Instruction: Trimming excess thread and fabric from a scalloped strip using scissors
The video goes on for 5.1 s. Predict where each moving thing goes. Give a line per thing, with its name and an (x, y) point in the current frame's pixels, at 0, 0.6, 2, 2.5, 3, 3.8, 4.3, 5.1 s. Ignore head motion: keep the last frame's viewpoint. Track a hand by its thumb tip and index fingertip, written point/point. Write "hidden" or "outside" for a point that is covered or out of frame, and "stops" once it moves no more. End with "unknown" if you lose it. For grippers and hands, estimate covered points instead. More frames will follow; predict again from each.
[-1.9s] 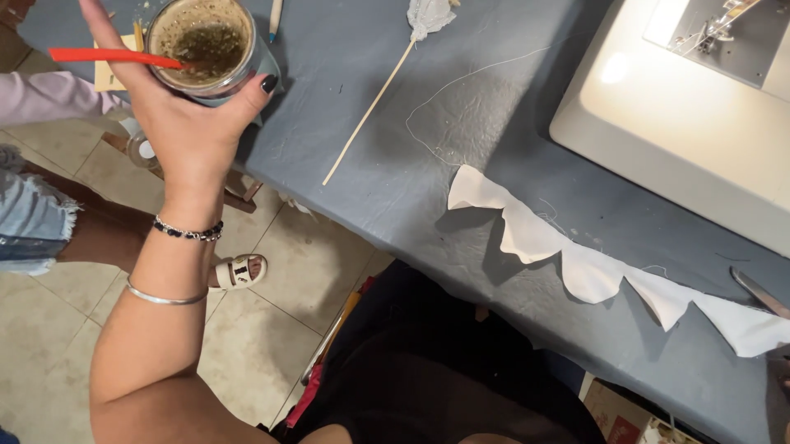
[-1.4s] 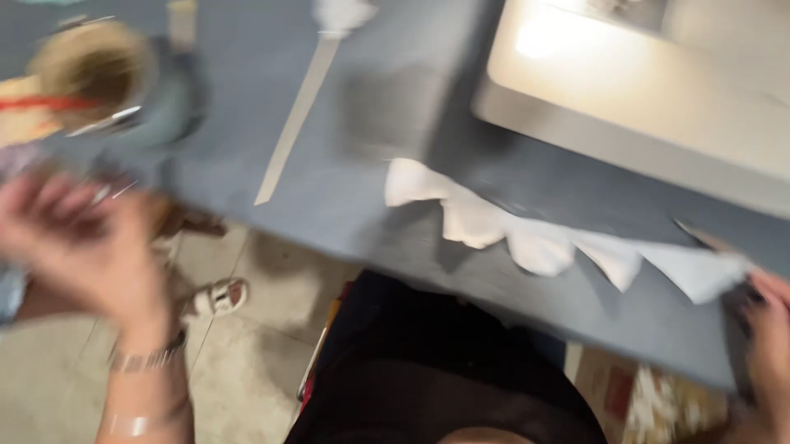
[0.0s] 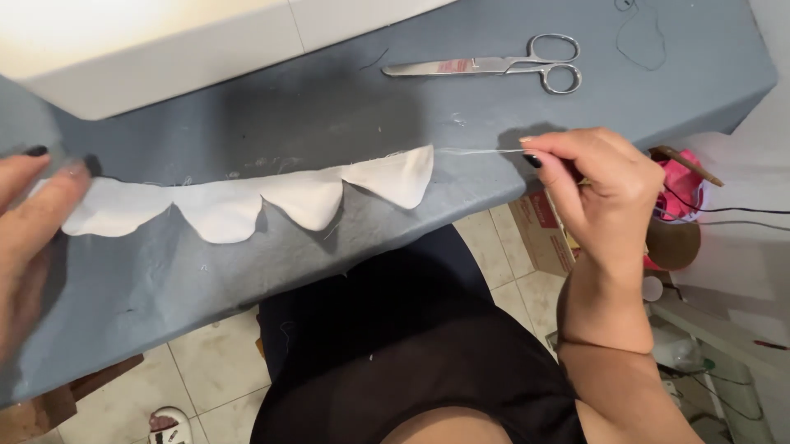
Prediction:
white scalloped fabric strip: (222, 207) (199, 208) (208, 204) (204, 207) (199, 212) (191, 198) (192, 200) (202, 196)
right hand: (538, 146)/(533, 145) (553, 139)/(542, 135) (654, 135)/(616, 171) (591, 169)/(566, 179) (689, 110)/(652, 126) (500, 118)/(482, 155) (534, 94)/(517, 134) (581, 65)/(582, 40)

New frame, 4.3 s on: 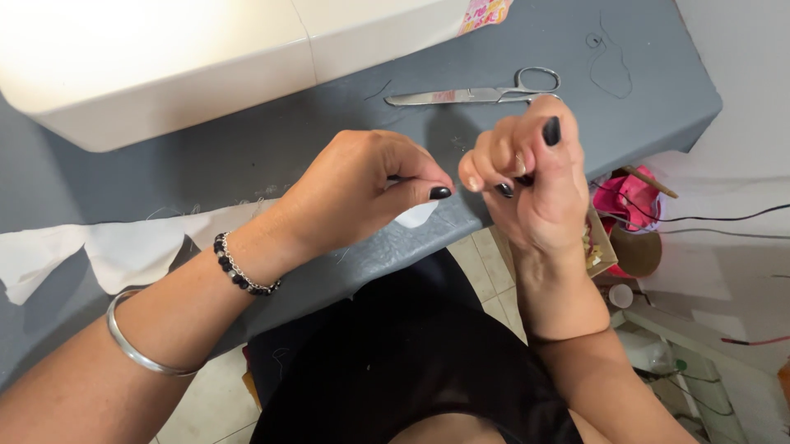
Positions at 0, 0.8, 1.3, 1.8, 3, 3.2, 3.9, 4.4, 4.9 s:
white scalloped fabric strip: (210, 228) (205, 225) (200, 219) (219, 220) (216, 222) (217, 219) (228, 215) (216, 215) (198, 229)
left hand: (442, 188)/(443, 197) (412, 169)/(453, 160) (410, 177)/(422, 157) (433, 186)/(442, 192) (424, 182)/(433, 191) (423, 179)/(431, 192) (417, 191)/(426, 200) (413, 196)/(428, 200) (375, 205)/(392, 207)
right hand: (552, 126)/(531, 161) (581, 100)/(582, 79) (505, 187)/(495, 187) (531, 134)/(522, 145) (462, 186)/(458, 185) (527, 174)/(517, 178) (587, 173)/(581, 170) (567, 171)/(566, 163) (564, 175)/(567, 168)

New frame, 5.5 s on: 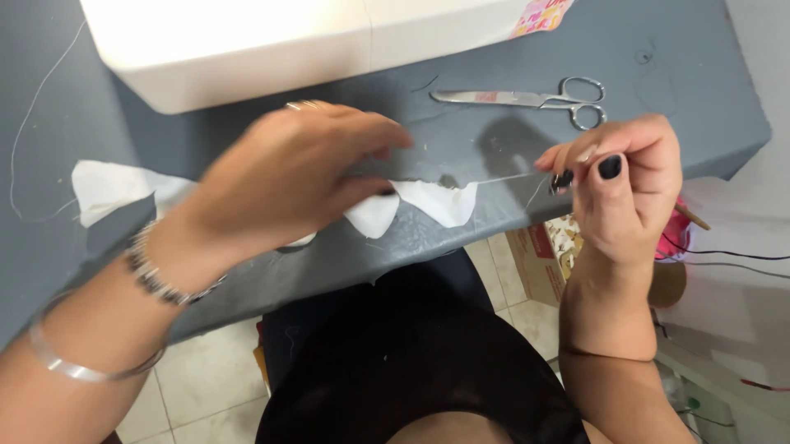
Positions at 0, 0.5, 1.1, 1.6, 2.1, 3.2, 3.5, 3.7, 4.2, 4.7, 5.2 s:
white scalloped fabric strip: (296, 239) (294, 211) (304, 210) outside (380, 116) (400, 156) (397, 149) (393, 151) (400, 151) (402, 163) (399, 167)
left hand: (390, 191)/(400, 150) (144, 203)/(123, 160) (119, 199)/(56, 195) outside (406, 58)/(430, 40) (403, 138)/(362, 155) (400, 135)/(353, 151) (403, 130)/(347, 151) (397, 140)/(390, 144) (395, 155)/(401, 152) (387, 157)/(398, 152)
right hand: (610, 160)/(601, 155) (557, 142)/(574, 88) (184, 203)/(153, 152) unknown

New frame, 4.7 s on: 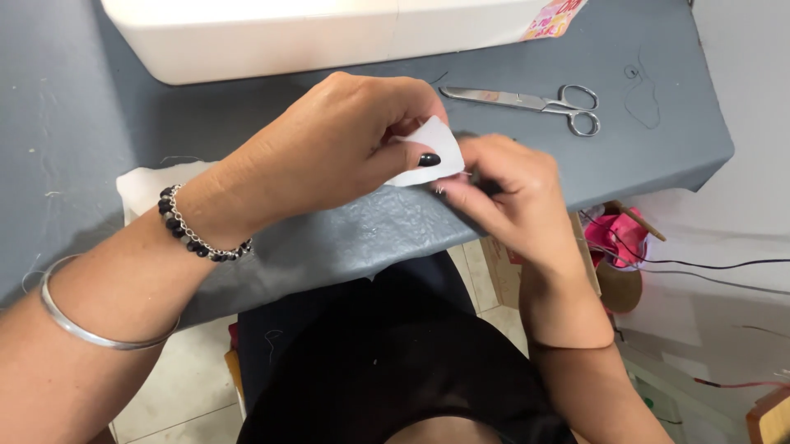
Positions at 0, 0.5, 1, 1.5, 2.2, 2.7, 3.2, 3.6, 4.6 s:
white scalloped fabric strip: (420, 158) (417, 162) (418, 170) (242, 181) (213, 182) (198, 184) (177, 204) (311, 184) (318, 195)
left hand: (416, 149)/(422, 146) (407, 151)/(418, 146) (405, 157)/(399, 168) (445, 207)/(445, 212) (428, 194)/(396, 215) (383, 187)/(384, 225) (380, 155)/(396, 182) (405, 251)/(406, 250) (451, 241)/(457, 237)
right hand: (436, 181)/(444, 178) (664, 146)/(611, 187) (482, 196)/(504, 141) (482, 186)/(482, 202) (492, 193)/(496, 207) (495, 204)/(499, 220) (500, 222)/(511, 231) (501, 243)/(506, 250) (496, 279)/(502, 271)

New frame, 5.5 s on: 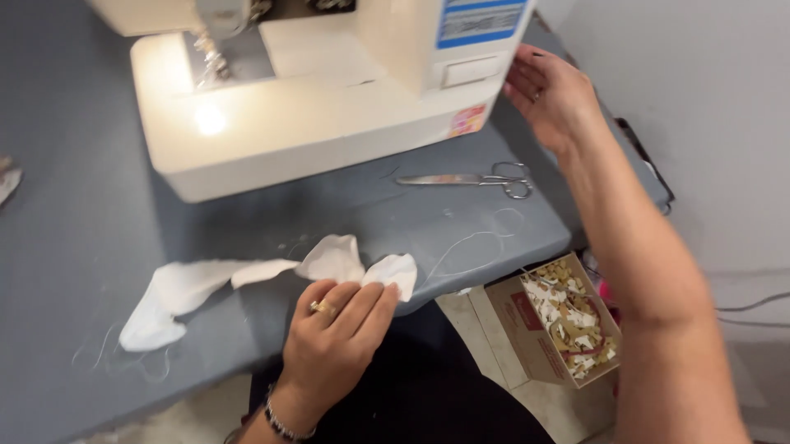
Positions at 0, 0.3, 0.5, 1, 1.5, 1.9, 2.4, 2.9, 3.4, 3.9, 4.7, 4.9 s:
white scalloped fabric strip: (286, 266) (264, 272) (263, 272) (263, 270) (277, 262) (276, 261) (281, 256) (279, 265) (282, 280) (291, 267) (332, 265) (342, 279)
left hand: (385, 294)/(393, 293) (375, 290)/(379, 296) (374, 294)/(384, 290) (378, 296)/(383, 287) (381, 295)/(388, 286) (382, 282)/(389, 281) (380, 281)/(387, 279) (347, 314)/(360, 301) (267, 258)/(247, 262) (281, 240)/(225, 260) (124, 301)/(123, 342) (137, 366)/(166, 348)
right hand: (532, 61)/(524, 55) (471, 68)/(467, 72) (478, 59)/(470, 67) unknown

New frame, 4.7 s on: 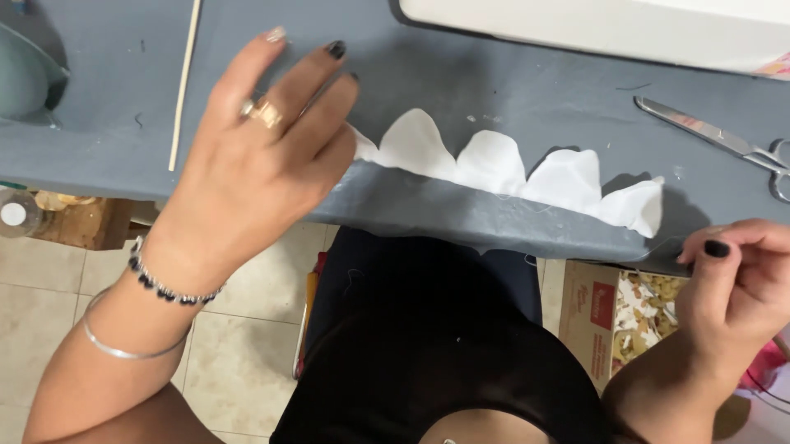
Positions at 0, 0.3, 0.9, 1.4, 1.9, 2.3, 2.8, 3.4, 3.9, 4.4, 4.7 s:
white scalloped fabric strip: (489, 166) (527, 190) (538, 183) (533, 190) (534, 187) (540, 188) (538, 187) (530, 179) (546, 181) (546, 186) (548, 188)
left hand: (333, 102)/(317, 146) (317, 177)/(346, 173) (336, 200)/(338, 174) (295, 211)/(314, 209) (302, 193)/(325, 201) (318, 205)/(340, 209) (320, 204)/(338, 211) (301, 191)/(323, 195) (216, 140)/(223, 142) (363, 235)/(370, 230) (550, 220)/(558, 224)
right hand: (723, 238)/(720, 241) (771, 211)/(738, 235) (414, 215)/(408, 186) (372, 199)/(379, 194) (368, 199)/(375, 207) (364, 210)/(375, 193) (366, 196)/(375, 201) (401, 229)/(410, 211) (601, 232)/(627, 241) (721, 253)/(733, 271) (770, 266)/(779, 280)

